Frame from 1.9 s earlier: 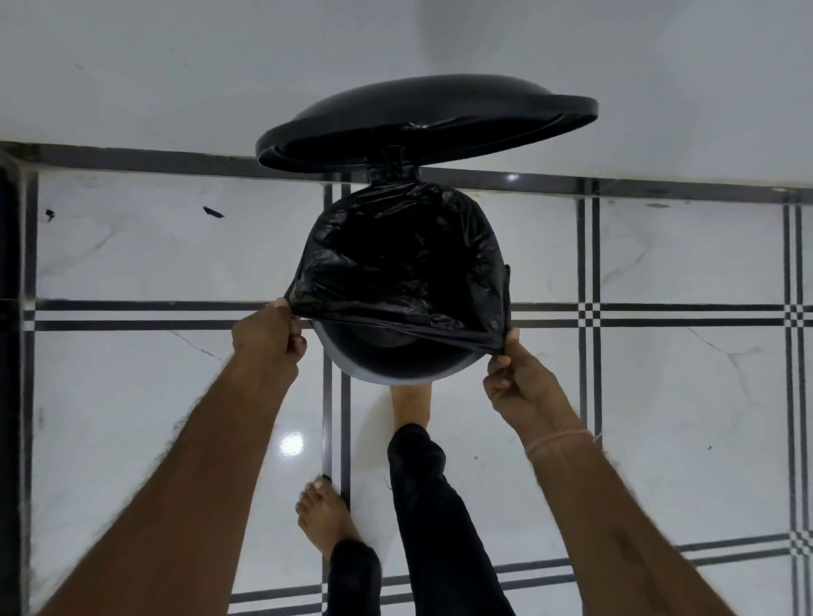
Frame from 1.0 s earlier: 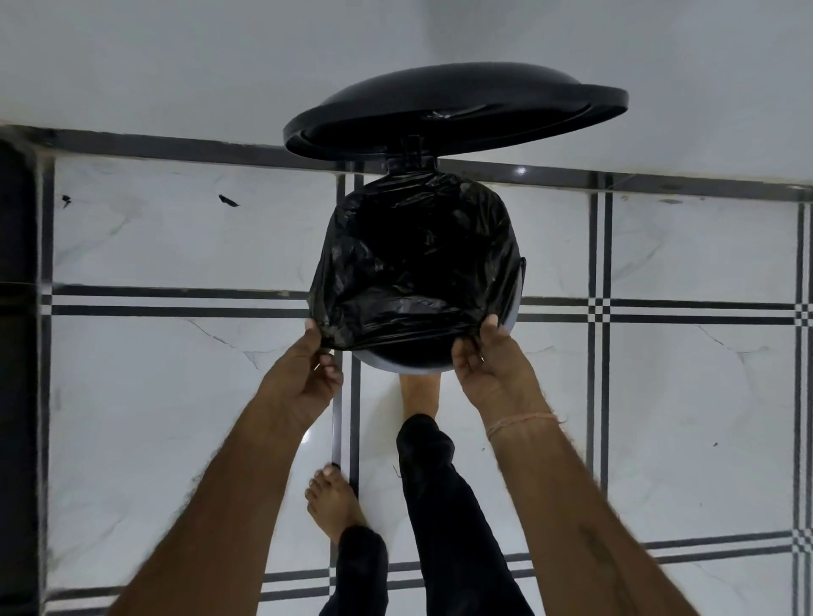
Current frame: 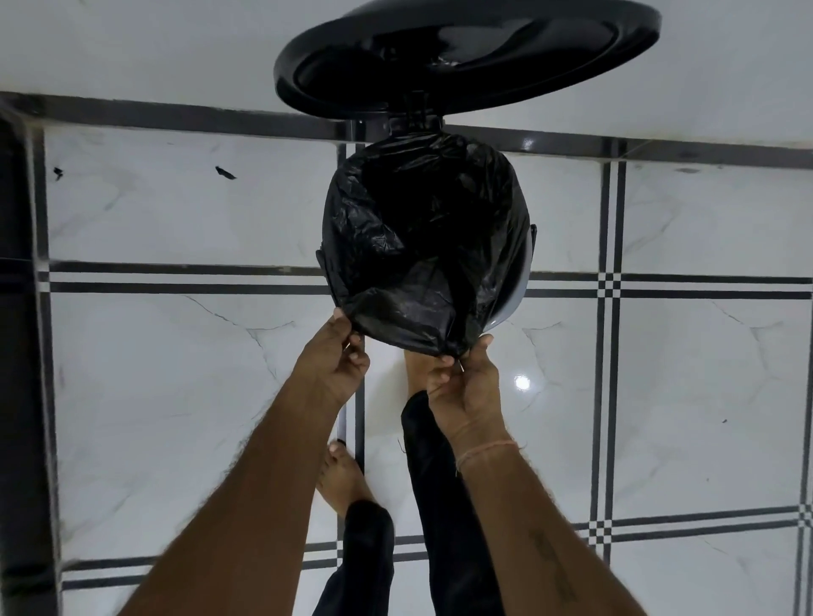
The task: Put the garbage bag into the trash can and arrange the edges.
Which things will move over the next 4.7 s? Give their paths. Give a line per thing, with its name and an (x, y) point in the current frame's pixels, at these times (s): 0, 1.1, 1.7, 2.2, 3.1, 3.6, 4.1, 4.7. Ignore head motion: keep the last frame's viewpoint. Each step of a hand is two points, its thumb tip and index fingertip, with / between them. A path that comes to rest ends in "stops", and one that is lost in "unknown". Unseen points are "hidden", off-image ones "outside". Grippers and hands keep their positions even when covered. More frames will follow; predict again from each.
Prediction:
left hand: (349, 310)/(356, 313) (340, 281)/(347, 288) (334, 281)/(344, 287) (311, 213)/(330, 233) (345, 147)/(354, 173) (316, 207)/(335, 228) (293, 244)/(319, 268) (342, 297)/(358, 302)
right hand: (481, 330)/(453, 331) (548, 272)/(535, 283) (534, 260)/(511, 268) (529, 187)/(514, 213) (491, 134)/(489, 155) (533, 192)/(518, 211) (550, 249)/(525, 265) (523, 294)/(498, 301)

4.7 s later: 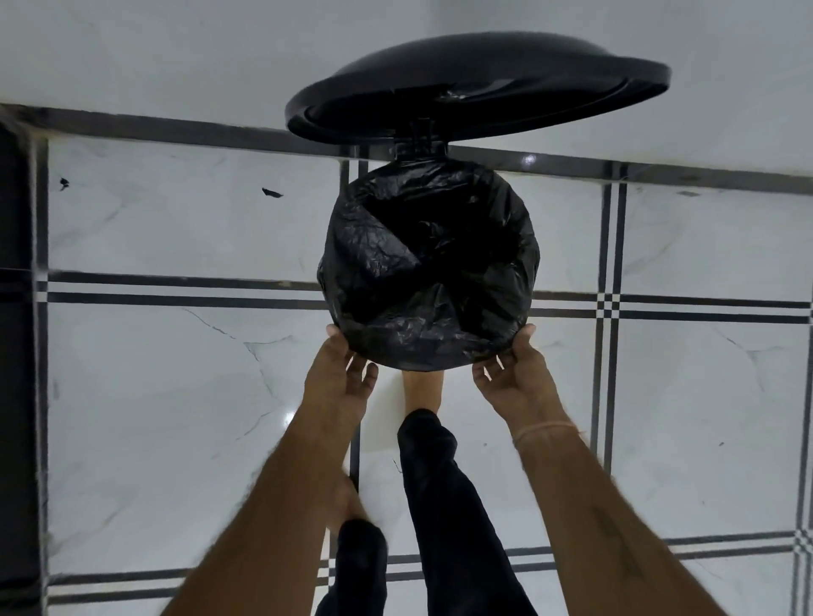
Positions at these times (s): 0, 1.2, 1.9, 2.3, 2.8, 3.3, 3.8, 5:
left hand: (339, 320)/(355, 325) (319, 291)/(344, 297) (329, 288)/(342, 292) (331, 294)/(340, 296) (328, 290)/(338, 292) (327, 288)/(340, 291) (329, 289)/(342, 292) (327, 294)/(350, 303)
right hand: (521, 320)/(495, 327) (377, 278)/(375, 284) (385, 230)/(378, 212) (412, 226)/(426, 209) (435, 243)/(446, 248) (373, 341)/(374, 278) (391, 289)/(392, 240) (506, 317)/(504, 323)

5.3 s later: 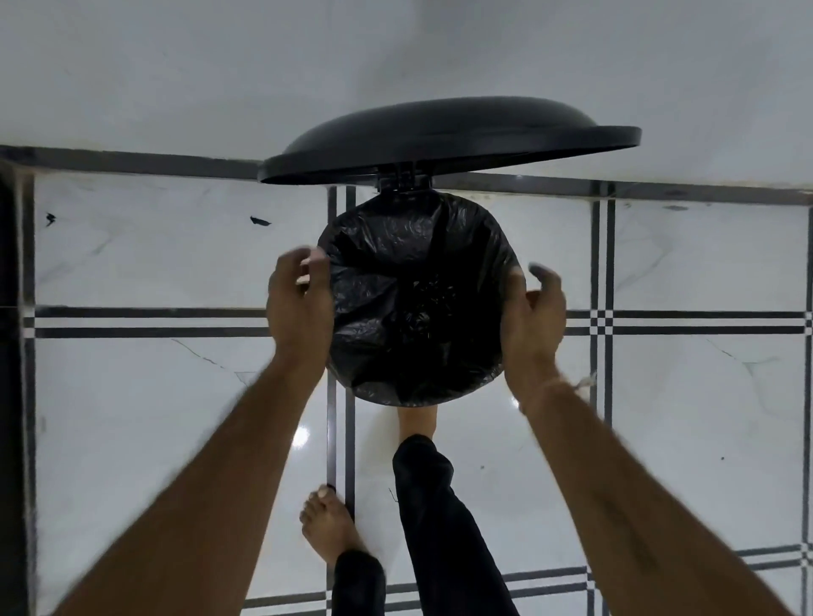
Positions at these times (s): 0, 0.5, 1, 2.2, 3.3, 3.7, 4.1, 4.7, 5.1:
black garbage bag: (417, 297) (418, 289) (425, 294) (422, 302) (414, 307) (422, 314) (428, 312) (429, 317) (463, 385)
left hand: (317, 250)/(318, 252) (339, 197)/(339, 227) (313, 228)/(325, 268) (299, 291)/(327, 309) (311, 307)/(334, 320) (302, 321)/(335, 328) (325, 358)/(358, 358) (334, 350)/(346, 352) (277, 273)/(301, 291)
right hand: (515, 270)/(518, 274) (471, 183)/(477, 224) (516, 220)/(499, 257) (532, 316)/(515, 324) (455, 338)/(481, 311) (532, 313)/(512, 323) (516, 366)/(485, 363) (543, 349)/(502, 348) (609, 274)/(559, 279)

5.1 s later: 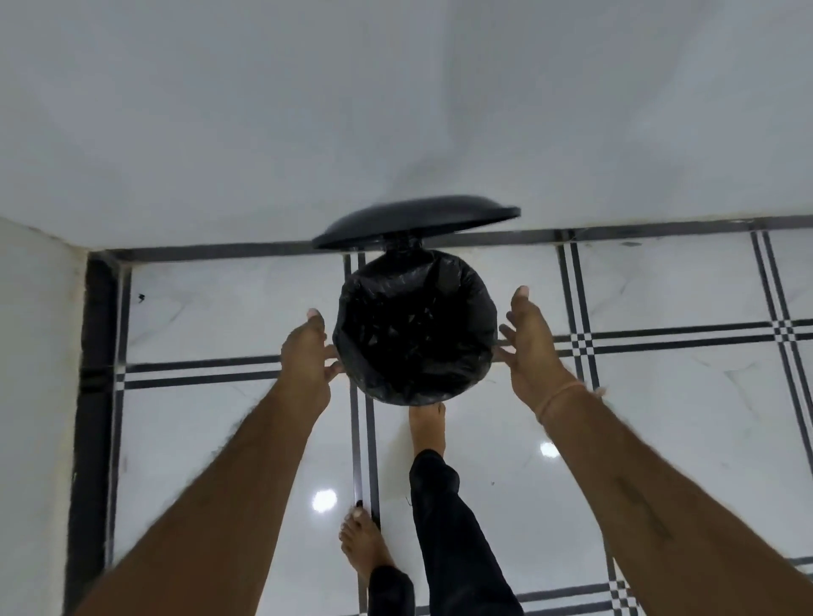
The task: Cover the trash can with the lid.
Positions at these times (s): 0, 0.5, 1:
round black trash can lid: (417, 221) (415, 271) (416, 325)
left hand: (315, 308)/(330, 321) (368, 268)/(353, 270) (402, 370)/(351, 335)
right hand: (521, 290)/(496, 298) (476, 251)/(479, 263) (444, 355)/(486, 319)

